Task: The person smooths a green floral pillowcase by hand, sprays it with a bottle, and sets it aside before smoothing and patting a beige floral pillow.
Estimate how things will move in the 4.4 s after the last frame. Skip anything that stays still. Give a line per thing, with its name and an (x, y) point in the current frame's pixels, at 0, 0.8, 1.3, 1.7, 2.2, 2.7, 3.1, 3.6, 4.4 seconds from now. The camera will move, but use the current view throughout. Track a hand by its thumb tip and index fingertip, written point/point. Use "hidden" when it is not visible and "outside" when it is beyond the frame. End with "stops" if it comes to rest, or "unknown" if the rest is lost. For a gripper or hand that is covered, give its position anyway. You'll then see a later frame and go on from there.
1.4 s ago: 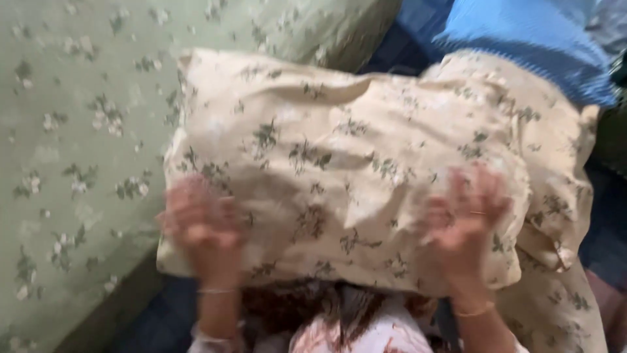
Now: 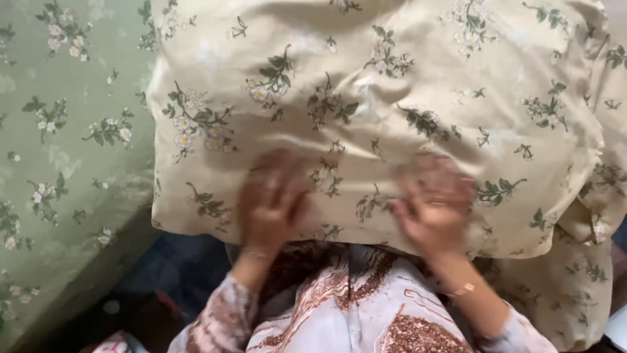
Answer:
beige floral pillow: (372, 113) (369, 116) (355, 127) (366, 125) outside (394, 108) (365, 109) (367, 112) (359, 120)
left hand: (310, 195)/(303, 167) (352, 60)/(352, 15) outside outside outside outside (287, 15)/outside outside outside
right hand: (393, 198)/(403, 164) (366, 81)/(378, 47) (510, 58)/(541, 49) (530, 50)/(523, 73) outside unknown

